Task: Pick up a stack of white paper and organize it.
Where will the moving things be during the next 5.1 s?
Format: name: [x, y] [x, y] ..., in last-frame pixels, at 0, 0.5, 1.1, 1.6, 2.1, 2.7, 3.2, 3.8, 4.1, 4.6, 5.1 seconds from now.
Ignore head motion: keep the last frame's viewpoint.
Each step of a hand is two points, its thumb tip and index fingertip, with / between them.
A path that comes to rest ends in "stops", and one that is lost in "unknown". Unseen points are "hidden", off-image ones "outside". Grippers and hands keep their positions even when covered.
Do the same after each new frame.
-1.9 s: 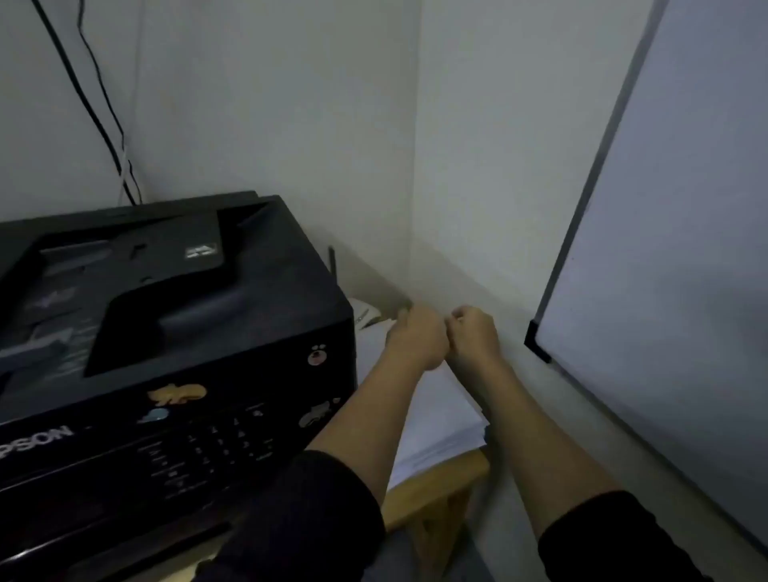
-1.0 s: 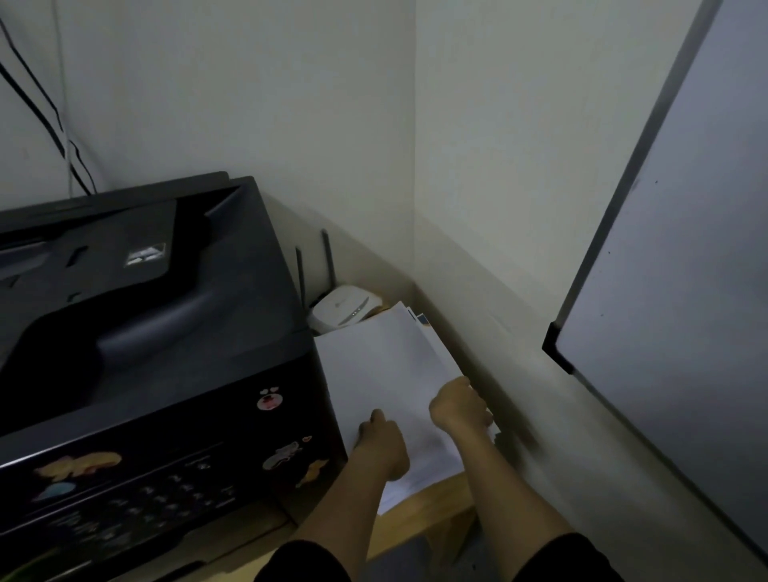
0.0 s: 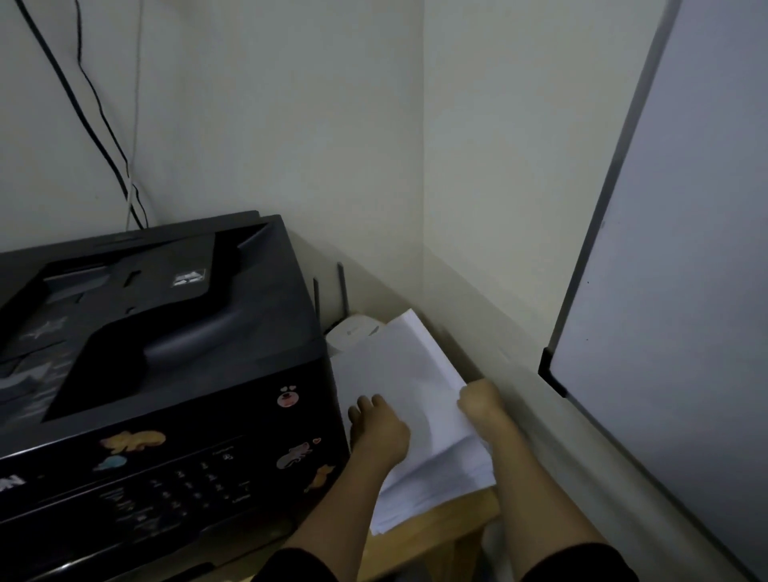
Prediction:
stack of white paper: [406, 396] [399, 304] [60, 276] outside outside outside outside outside outside outside outside
left hand: [389, 421]/[379, 407] [378, 297]/[366, 304] [24, 255]/[26, 253] outside outside outside outside outside outside outside outside
right hand: [467, 396]/[466, 399] [454, 367]/[449, 363] [235, 259]/[257, 247] outside outside outside outside outside outside outside outside

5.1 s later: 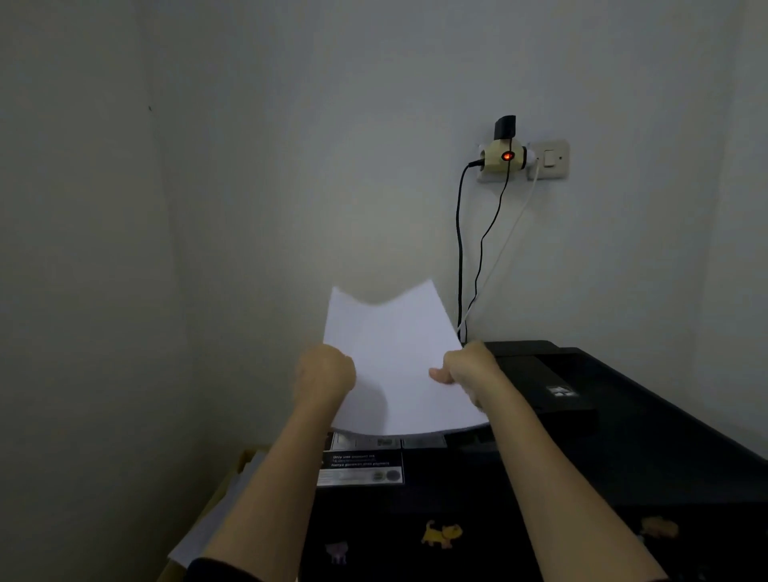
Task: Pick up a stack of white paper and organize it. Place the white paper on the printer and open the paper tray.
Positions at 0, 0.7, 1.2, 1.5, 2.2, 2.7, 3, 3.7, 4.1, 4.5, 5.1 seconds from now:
stack of white paper: [391, 364] [390, 410] stops
left hand: [331, 361]/[333, 377] [344, 405]/[317, 389] [490, 526]/[467, 484] outside outside outside outside outside outside outside outside
right hand: [439, 368]/[450, 363] [437, 409]/[447, 393] [544, 508]/[546, 464] outside outside outside outside outside outside outside outside

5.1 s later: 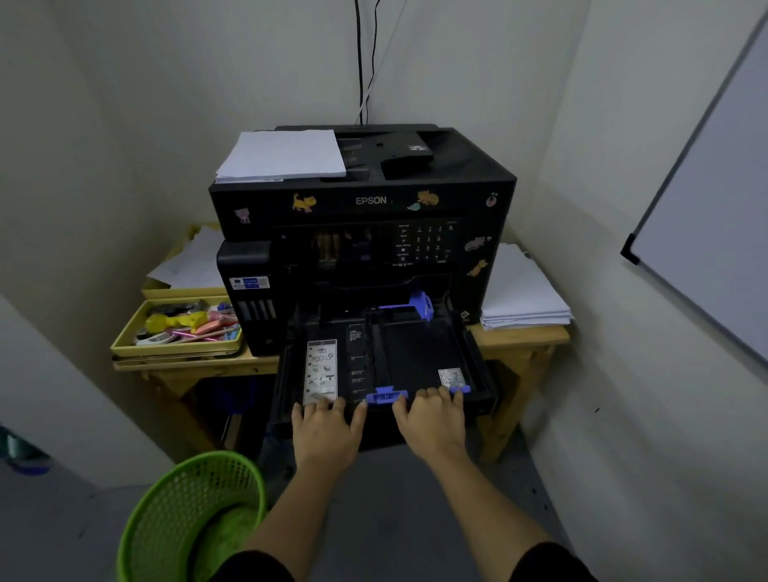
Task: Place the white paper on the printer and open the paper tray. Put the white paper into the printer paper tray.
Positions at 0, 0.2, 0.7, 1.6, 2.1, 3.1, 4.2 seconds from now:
stack of white paper: [283, 155] [283, 155] [283, 155] [291, 154] [284, 146] [264, 61] [338, 138]
left hand: [363, 403]/[343, 400] [365, 403]/[341, 398] [375, 293]/[336, 281] [273, 157]/[244, 153] [272, 156]/[243, 157] [230, 94]/[225, 90] [283, 152]/[283, 155]
right hand: [404, 394]/[421, 409] [405, 389]/[420, 414] [410, 288]/[412, 298] [329, 147]/[341, 154] [325, 136]/[323, 141] [311, 100]/[328, 85] [406, 158]/[398, 157]

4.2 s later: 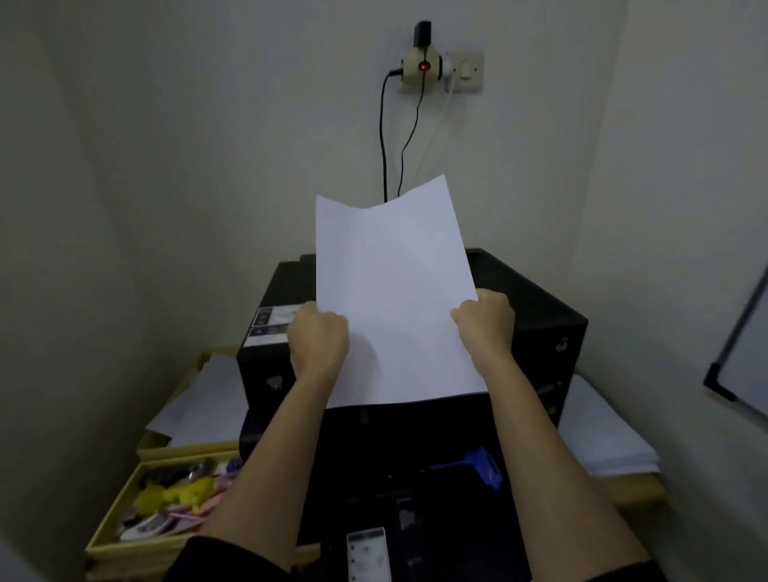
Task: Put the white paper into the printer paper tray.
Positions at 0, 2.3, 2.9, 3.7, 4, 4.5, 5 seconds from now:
stack of white paper: [394, 300] [435, 530] [435, 536] [428, 526] [431, 528] [421, 481] [421, 481]
black printer paper tray: [426, 528] [426, 528] [426, 528] [426, 528] [426, 528] outside [434, 530]
left hand: [329, 317]/[326, 316] [388, 544]/[380, 547] [397, 543]/[365, 539] outside/[386, 534] outside/[429, 562] outside/[429, 574] [410, 577]/[409, 503]
right hand: [470, 315]/[464, 318] [509, 528]/[518, 529] [492, 529]/[499, 519] outside/[494, 519] outside/[470, 560] outside/[468, 561] [472, 570]/[447, 496]

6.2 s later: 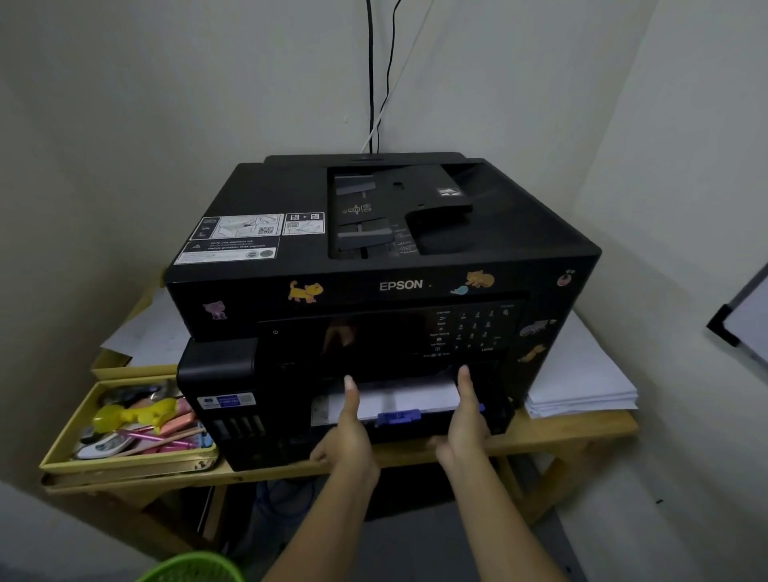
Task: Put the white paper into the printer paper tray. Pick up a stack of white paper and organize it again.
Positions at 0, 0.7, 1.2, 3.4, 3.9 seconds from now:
stack of white paper: hidden hidden hidden [595, 292] [575, 174]
black printer paper tray: [402, 415] [400, 396] [399, 397] [439, 384] hidden
left hand: [331, 381]/[338, 414] [328, 344]/[342, 372] [326, 341]/[340, 361] [583, 300]/[566, 289] [549, 164]/[521, 166]
right hand: [457, 368]/[465, 403] [466, 334]/[453, 353] [474, 344]/[457, 372] [632, 335]/[628, 346] [602, 226]/[596, 229]

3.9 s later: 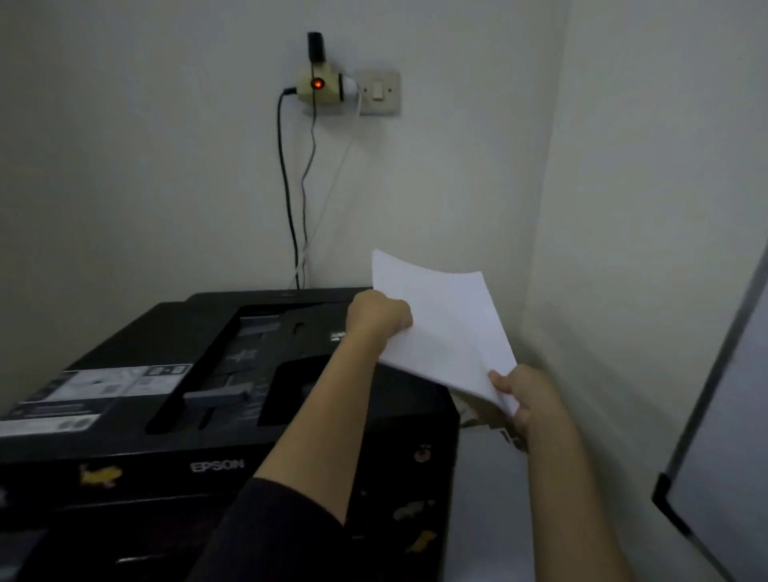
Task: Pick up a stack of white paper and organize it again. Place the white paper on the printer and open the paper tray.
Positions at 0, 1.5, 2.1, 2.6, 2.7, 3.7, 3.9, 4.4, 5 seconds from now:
stack of white paper: [440, 326] [190, 257] [190, 254] [179, 238] [171, 240] [179, 355] [159, 354] stops
left hand: [405, 318]/[388, 316] [90, 288]/[82, 275] [80, 297]/[83, 319] [49, 280]/[67, 294] [30, 270]/[34, 267] [97, 334]/[75, 309] [110, 348]/[89, 315] [190, 568]/[183, 521] [160, 577]/outside
right hand: [489, 376]/[491, 377] [199, 298]/[212, 284] [198, 303]/[210, 287] [196, 279]/[212, 275] [190, 274]/[202, 273] [181, 326]/[210, 309] [176, 341]/[206, 313] [259, 515]/[279, 490] [296, 573]/outside

